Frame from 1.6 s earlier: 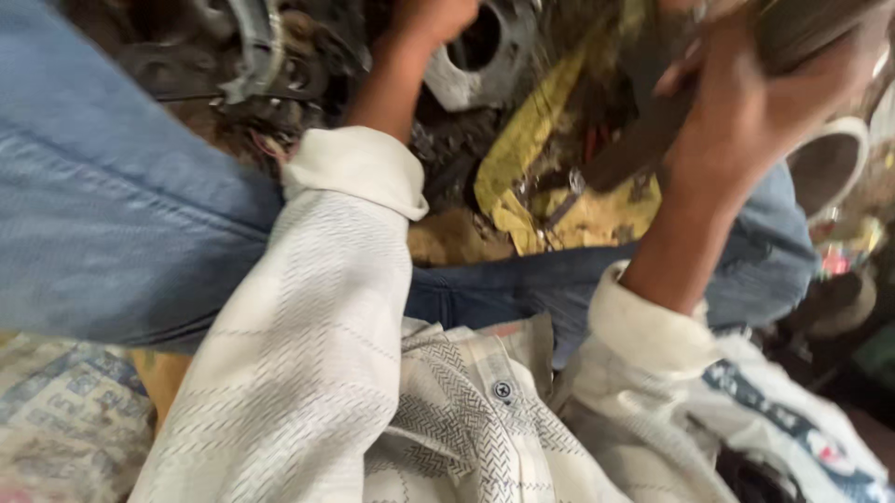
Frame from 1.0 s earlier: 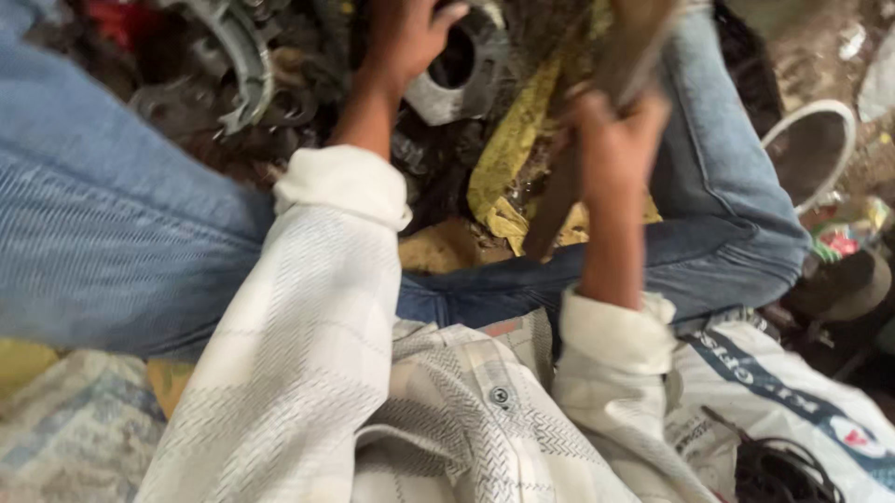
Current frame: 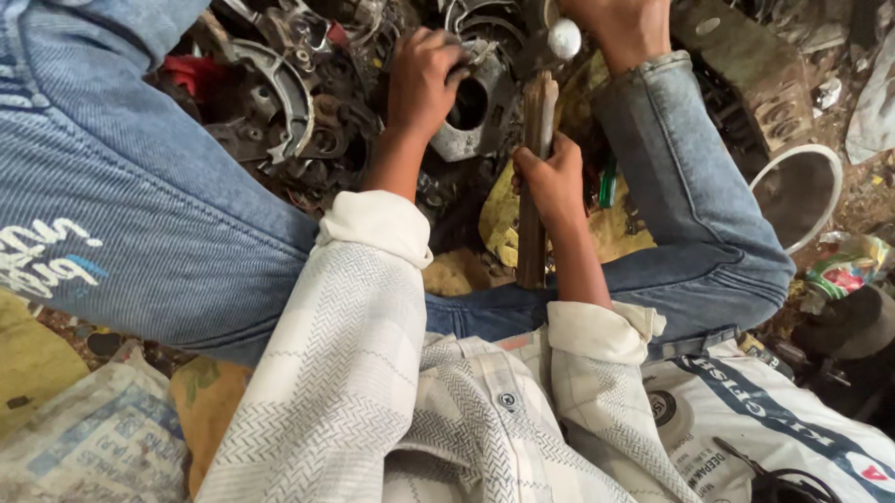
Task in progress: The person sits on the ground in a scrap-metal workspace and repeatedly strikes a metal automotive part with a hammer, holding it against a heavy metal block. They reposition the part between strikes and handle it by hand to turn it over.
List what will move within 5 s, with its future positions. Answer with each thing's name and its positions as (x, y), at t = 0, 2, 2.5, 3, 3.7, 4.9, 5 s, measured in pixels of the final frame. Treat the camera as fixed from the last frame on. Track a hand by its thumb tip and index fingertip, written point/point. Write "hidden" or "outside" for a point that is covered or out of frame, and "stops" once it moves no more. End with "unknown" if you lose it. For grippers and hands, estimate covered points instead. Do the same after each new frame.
ball-peen hammer with wooden handle: (538, 133) (592, 98) (597, 97) (613, 93) (527, 122) (513, 127) (512, 128)
right hand: (515, 145)/(521, 147) (552, 89)/(564, 100) (544, 113)/(558, 113) (558, 119)/(567, 118) (502, 140)/(514, 134) (482, 128)/(497, 130) (481, 127)/(496, 129)

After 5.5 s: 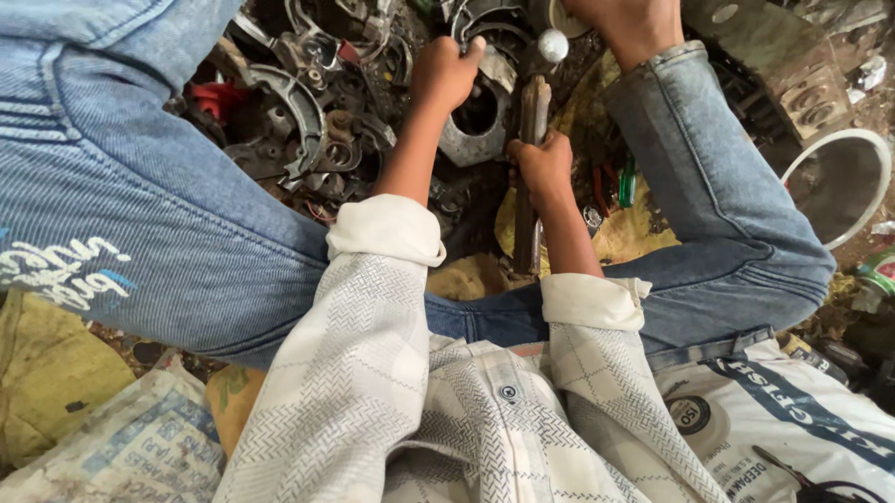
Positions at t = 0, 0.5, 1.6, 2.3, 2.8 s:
small metal automotive part: (473, 49) (460, 62) (471, 52) (457, 59) (461, 66)
left hand: (503, 13)/(463, 50) (500, 43)/(454, 14) (477, 57)/(471, 13) (478, 29)/(474, 19) (483, 41)/(475, 29)

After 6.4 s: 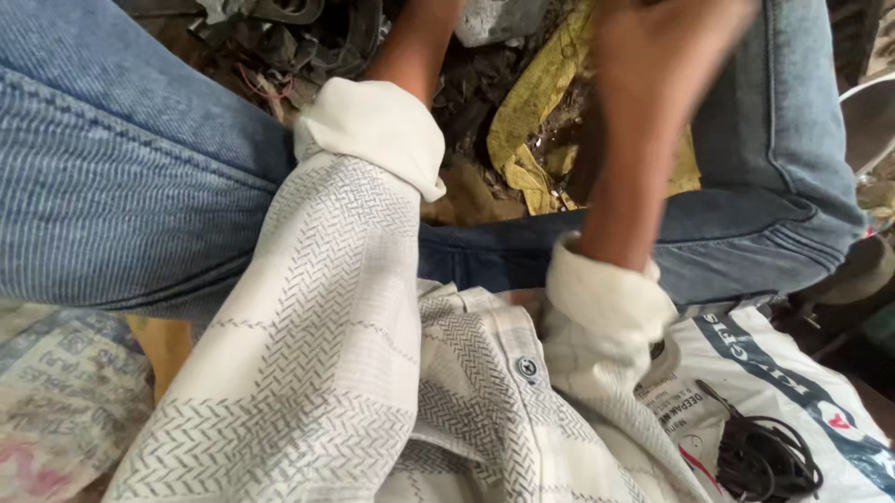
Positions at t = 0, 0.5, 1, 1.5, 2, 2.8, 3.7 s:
ball-peen hammer with wooden handle: (650, 14) (594, 37) (680, 80) (639, 72) (560, 28) (532, 17) outside
right hand: outside (570, 36)/(593, 23) (654, 56)/(662, 49) (611, 70)/(621, 64) (536, 61)/(544, 43) (505, 37)/(512, 40) (507, 17)/outside

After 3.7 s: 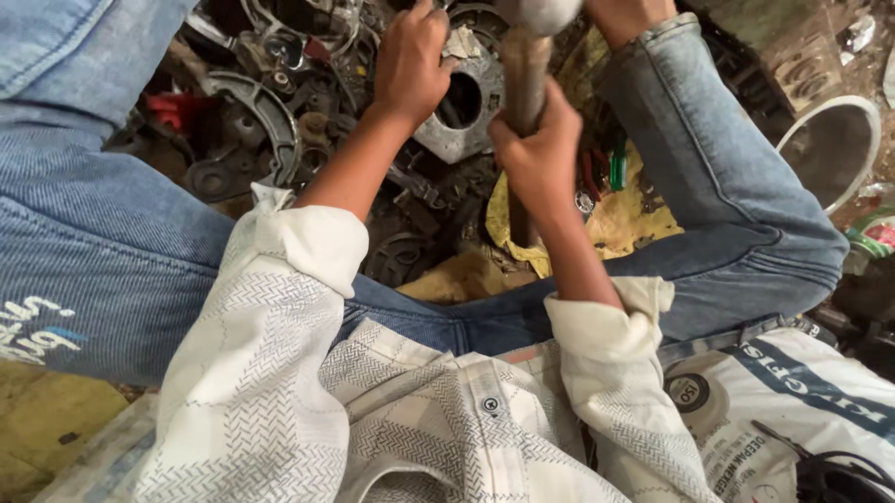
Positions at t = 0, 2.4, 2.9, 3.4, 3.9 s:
ball-peen hammer with wooden handle: (524, 91) (513, 107) (514, 113) (516, 116) (518, 119)
right hand: (497, 124)/(510, 102) (498, 127)/(510, 103) (497, 127)/(510, 109) (499, 139)/(508, 134) (497, 140)/(506, 137)

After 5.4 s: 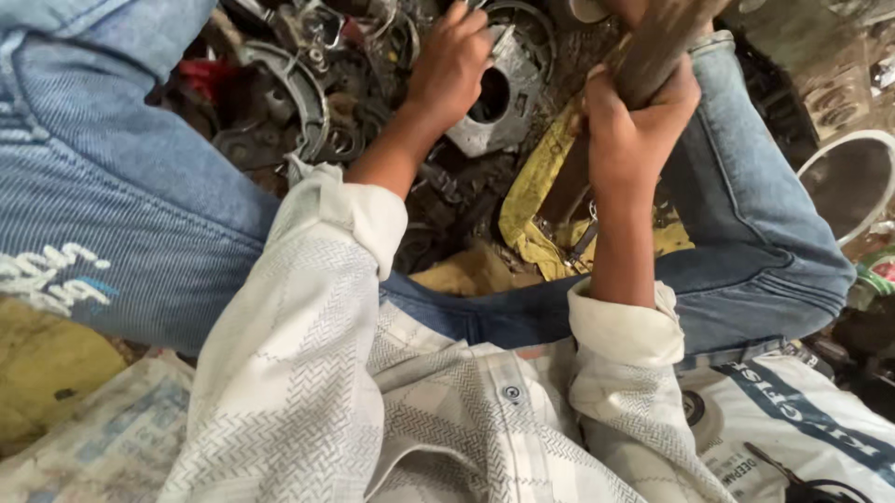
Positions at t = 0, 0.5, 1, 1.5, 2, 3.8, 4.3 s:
ball-peen hammer with wooden handle: (650, 59) (653, 67) (533, 109) (534, 108) (524, 105) (557, 108) (570, 137)
small metal automotive part: (492, 36) (493, 38) (476, 30) (467, 31) (474, 25) (486, 40) hidden
left hand: (492, 47)/(495, 31) (495, 50)/(490, 35) (484, 21)/(471, 14) (475, 20)/(462, 10) (492, 11)/(473, 0) (470, 76)/(482, 55) unknown
right hand: (574, 91)/(584, 86) (588, 86)/(600, 75) (504, 110)/(510, 114) (509, 115)/(516, 121) (499, 126)/(508, 121) (532, 136)/(543, 132) (552, 145)/(576, 151)

